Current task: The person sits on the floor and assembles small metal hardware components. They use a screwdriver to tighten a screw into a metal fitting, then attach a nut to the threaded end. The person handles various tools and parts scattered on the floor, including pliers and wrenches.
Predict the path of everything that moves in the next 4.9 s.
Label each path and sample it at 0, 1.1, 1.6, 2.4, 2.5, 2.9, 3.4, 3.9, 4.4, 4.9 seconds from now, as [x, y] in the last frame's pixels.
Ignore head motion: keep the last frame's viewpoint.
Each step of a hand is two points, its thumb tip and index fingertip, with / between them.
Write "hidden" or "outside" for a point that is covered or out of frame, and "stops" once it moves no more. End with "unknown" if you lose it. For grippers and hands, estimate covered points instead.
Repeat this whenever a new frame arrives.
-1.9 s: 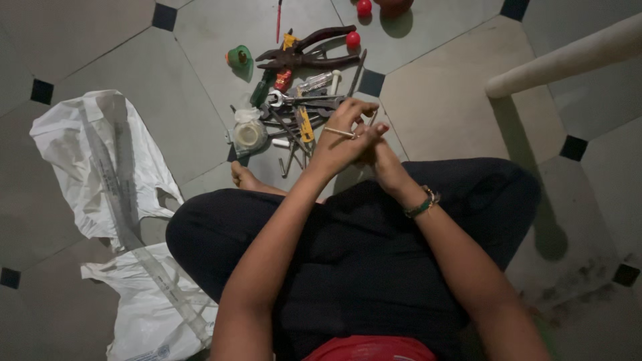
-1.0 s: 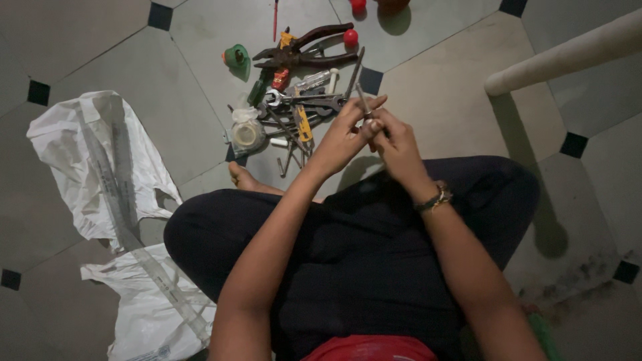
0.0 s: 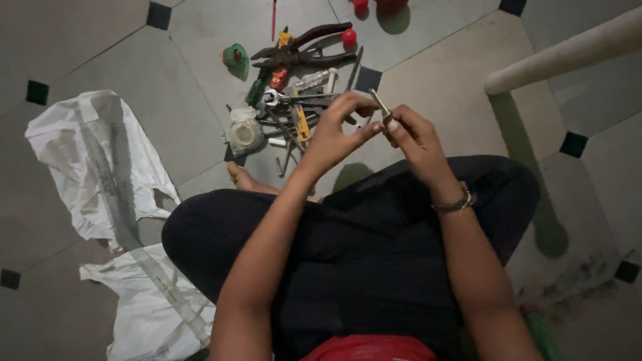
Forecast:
long metal bolt with nut: [385, 111] [367, 122] [347, 135] [376, 97] [381, 95] [390, 90] [384, 114] [371, 126] [374, 121] [379, 117]
left hand: [382, 128]/[377, 109] [379, 134]/[378, 108] [383, 137]/[387, 107] [389, 135]/[383, 93] [391, 140]/[382, 94] [379, 119]/[369, 84] [381, 126]/[387, 100] [376, 121]/[385, 100] [371, 120]/[381, 98] [372, 122]/[381, 103]
right hand: [391, 122]/[386, 130] [373, 136]/[373, 134] [359, 153]/[348, 137] [377, 110]/[374, 115] [385, 108]/[381, 114] [391, 104]/[387, 115] [394, 129]/[383, 136] [381, 138]/[375, 144] [383, 133]/[372, 141] [387, 130]/[374, 139]

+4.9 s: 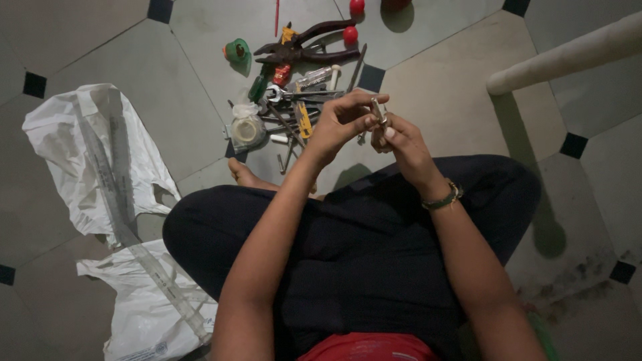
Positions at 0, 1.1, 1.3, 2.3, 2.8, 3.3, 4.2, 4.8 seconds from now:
long metal bolt with nut: [381, 116] [381, 113] [382, 111] [349, 129] [362, 114] [386, 93] [388, 115] [386, 118]
left hand: [374, 121]/[384, 101] [373, 121]/[379, 104] [376, 122]/[386, 105] [378, 124]/[391, 95] [376, 127]/[392, 86] [383, 125]/[390, 82] [385, 123]/[389, 116] [380, 119]/[385, 117]
right hand: [390, 129]/[376, 138] [391, 131]/[374, 130] [388, 131]/[381, 140] [360, 147]/[359, 141] [369, 125]/[368, 125] [390, 110]/[384, 112] [398, 128]/[393, 139] [395, 132]/[392, 144]

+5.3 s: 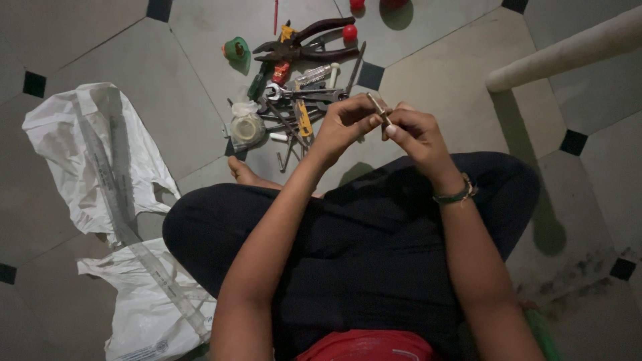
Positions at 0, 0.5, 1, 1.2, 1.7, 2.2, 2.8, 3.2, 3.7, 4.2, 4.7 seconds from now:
long metal bolt with nut: [382, 113] [368, 113] [350, 129] [352, 125] [375, 96] [433, 77] [387, 131] [386, 131] [377, 133] [360, 137] [357, 138]
left hand: [380, 120]/[386, 114] [380, 121]/[388, 107] [383, 132]/[391, 93] [383, 144]/[389, 84] [378, 140]/[387, 80] [384, 138]/[395, 83] [382, 132]/[394, 97] [382, 137]/[396, 99] [383, 145]/[398, 99] [382, 150]/[399, 101] [385, 152]/[401, 99]
right hand: [389, 130]/[385, 134] [374, 130]/[370, 124] [366, 148]/[370, 141] [370, 141]/[367, 132] [383, 111]/[383, 104] [434, 99]/[428, 110] [394, 144]/[395, 152] [392, 143]/[392, 153] [383, 146]/[382, 155] [375, 150]/[376, 158] [371, 152]/[371, 156]

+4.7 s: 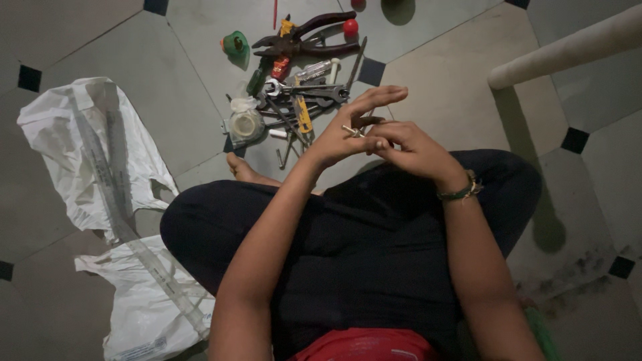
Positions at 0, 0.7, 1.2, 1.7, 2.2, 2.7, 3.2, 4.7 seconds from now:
long metal bolt with nut: [358, 133] [356, 122] [357, 115] [360, 115] [369, 119] [387, 100] [373, 114] [400, 122]
left hand: [387, 147]/[404, 93] [381, 144]/[395, 95] [383, 141]/[397, 94] [382, 137]/[396, 94] [379, 135]/[400, 95] [402, 157]/[371, 79] [346, 108]/[397, 107] [390, 130]/[360, 67]
right hand: [372, 147]/[372, 151] [374, 138]/[372, 129] [373, 131]/[376, 132] [374, 122]/[372, 132] [383, 111]/[378, 104] [382, 107]/[384, 88] [377, 117]/[384, 94] [407, 113]/[403, 100]

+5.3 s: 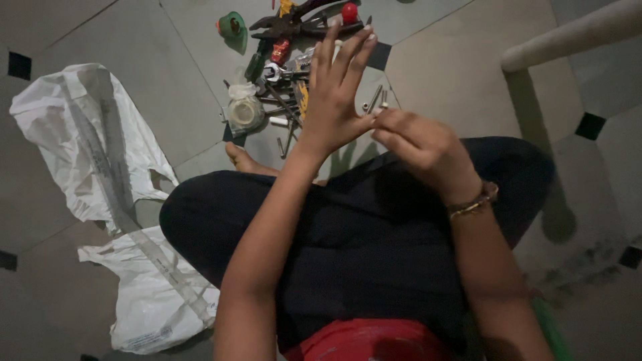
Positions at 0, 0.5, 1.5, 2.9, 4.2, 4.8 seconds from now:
long metal bolt with nut: [375, 117] [359, 135] [369, 125] [431, 77] [373, 106] [366, 117]
left hand: [385, 111]/[373, 36] [400, 117]/[375, 45] [398, 117]/[401, 72] [412, 124]/[407, 101] [370, 114]/[401, 83] [328, 103]/[363, 47]
right hand: [381, 135]/[378, 130] [363, 160]/[361, 156] [365, 139]/[377, 136] [444, 79]/[458, 73] [396, 107]/[402, 104] [362, 126]/[373, 119]

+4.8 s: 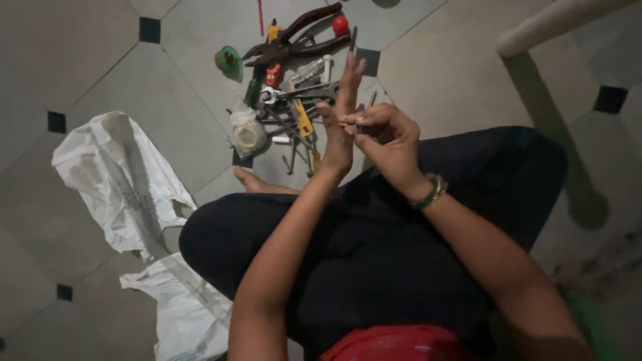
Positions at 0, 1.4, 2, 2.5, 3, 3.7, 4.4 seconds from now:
long metal bolt with nut: [355, 124] [379, 100] [370, 111] [366, 119] [371, 91] [429, 57] [373, 112]
left hand: [316, 116]/[348, 61] [361, 116]/[391, 82] [355, 118]/[391, 75] [321, 112]/[370, 60] [345, 120]/[376, 65] [362, 130]/[398, 73] [363, 123]/[380, 67]
right hand: [354, 133]/[362, 125] [399, 102]/[413, 99] [385, 113]/[398, 109] [370, 124]/[380, 117] [388, 94]/[401, 90] [446, 63]/[466, 60] [391, 115]/[407, 111]

